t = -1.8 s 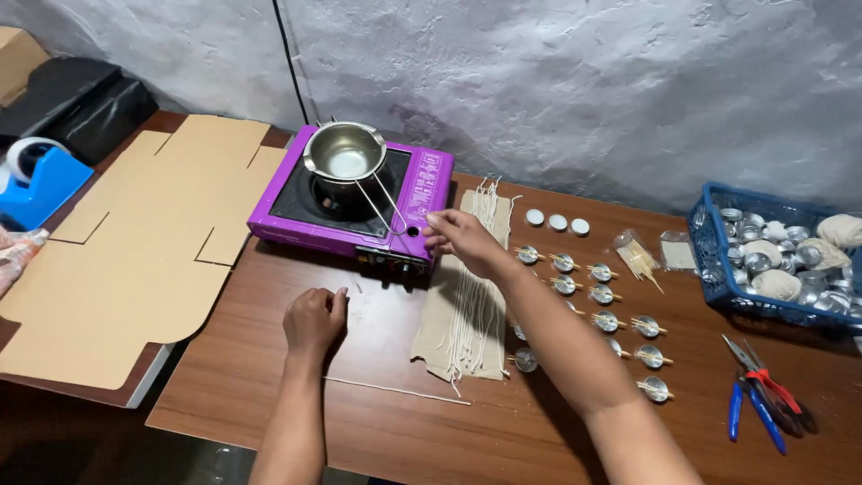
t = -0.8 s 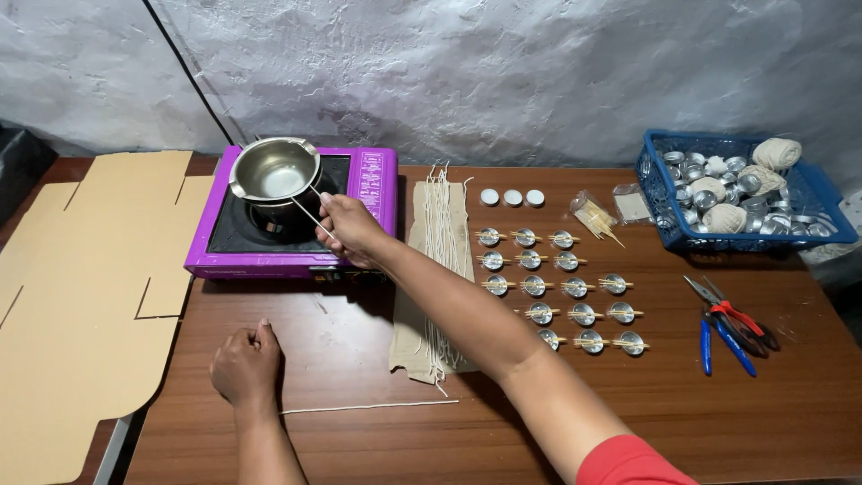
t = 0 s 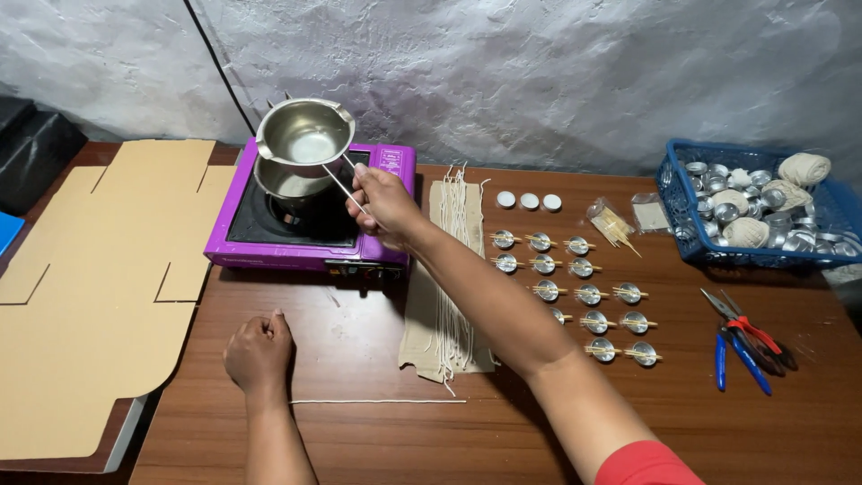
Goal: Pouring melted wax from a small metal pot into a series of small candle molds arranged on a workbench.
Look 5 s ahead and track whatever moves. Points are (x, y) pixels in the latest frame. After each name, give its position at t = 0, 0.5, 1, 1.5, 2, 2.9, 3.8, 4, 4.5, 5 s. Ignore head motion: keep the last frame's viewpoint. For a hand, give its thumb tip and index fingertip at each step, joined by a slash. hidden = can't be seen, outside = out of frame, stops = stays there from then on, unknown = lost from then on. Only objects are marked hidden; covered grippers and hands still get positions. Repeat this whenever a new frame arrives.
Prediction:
small steel pouring pot with wire handle: (306, 133) (434, 138) (558, 186) (569, 209) (563, 214) (560, 220) stops
right hand: (361, 165)/(351, 181) (472, 193)/(474, 201) (575, 248)/(587, 254) (578, 265)/(589, 273) (571, 269)/(582, 275) (569, 274)/(580, 279) stops

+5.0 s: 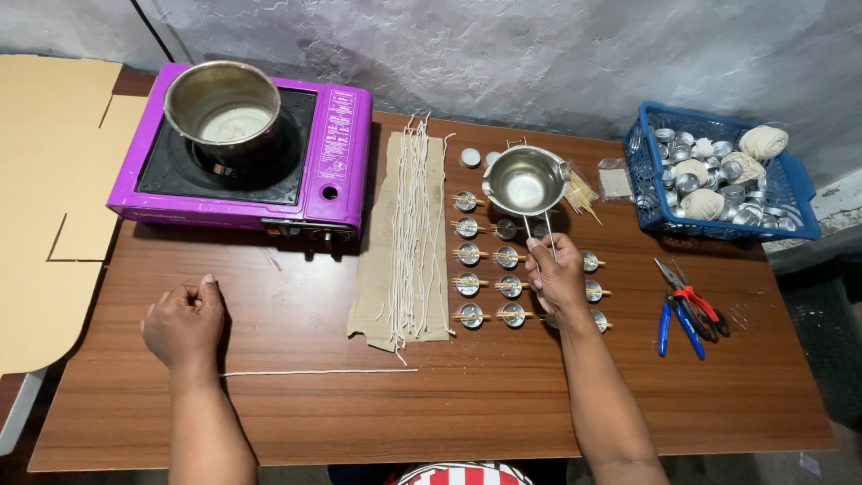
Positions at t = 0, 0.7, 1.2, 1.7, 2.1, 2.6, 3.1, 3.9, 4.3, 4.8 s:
small steel pouring pot with wire handle: (527, 181) (526, 180) (525, 181) (524, 181) (524, 181) (523, 181) (523, 180) (573, 187) stops
right hand: (532, 241)/(542, 245) (532, 241)/(541, 245) (531, 241)/(541, 245) (530, 241)/(541, 245) (531, 241)/(540, 245) (530, 240)/(541, 245) (532, 240)/(542, 244) (573, 247)/(585, 254) stops

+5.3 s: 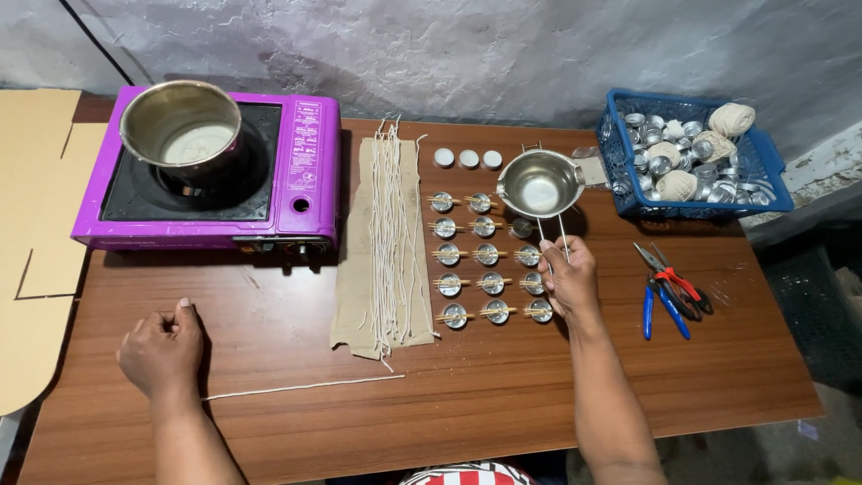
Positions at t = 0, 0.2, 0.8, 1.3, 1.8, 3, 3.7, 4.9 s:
small steel pouring pot with wire handle: (541, 185) (541, 184) (541, 184) (541, 185) (540, 183) (539, 184) (560, 181) (587, 190)
right hand: (544, 242)/(556, 249) (544, 242)/(555, 248) (544, 242)/(557, 248) (543, 242)/(557, 249) (543, 242)/(557, 249) (543, 242)/(556, 248) (562, 240)/(574, 247) (582, 246)/(594, 254)

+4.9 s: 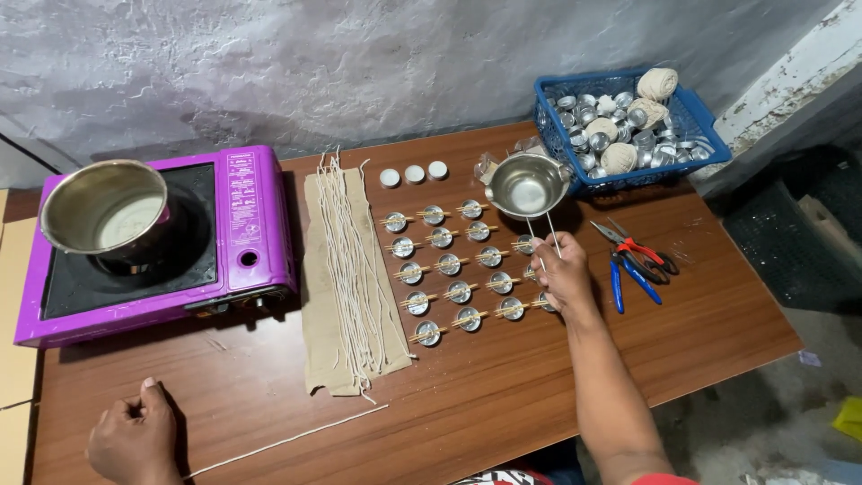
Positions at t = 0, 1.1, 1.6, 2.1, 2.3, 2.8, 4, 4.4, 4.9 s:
small steel pouring pot with wire handle: (527, 186) (526, 188) (526, 189) (525, 189) (523, 189) (524, 188) (528, 187) (531, 198) (534, 207)
right hand: (535, 241)/(548, 246) (533, 242)/(547, 247) (533, 243)/(546, 247) (533, 243)/(545, 247) (533, 243)/(545, 248) (532, 244)/(545, 248) (537, 243)/(550, 247) (542, 255)/(555, 260) (543, 264)/(556, 268)

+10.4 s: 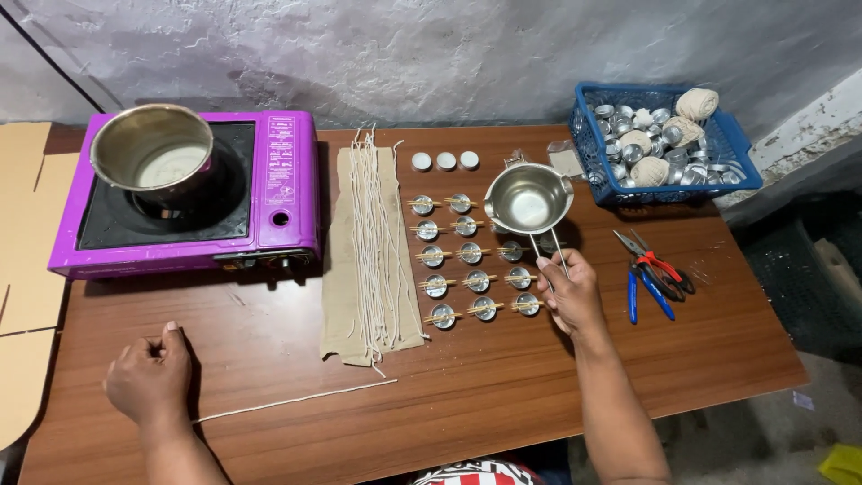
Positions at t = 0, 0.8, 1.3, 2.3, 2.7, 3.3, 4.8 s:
small steel pouring pot with wire handle: (529, 198) (526, 200) (526, 199) (525, 199) (524, 198) (523, 199) (491, 196)
right hand: (541, 260)/(553, 265) (538, 261)/(550, 265) (538, 259)/(551, 265) (537, 260)/(549, 263) (536, 259)/(550, 265) (536, 260)/(549, 265) (511, 254)/(524, 259)

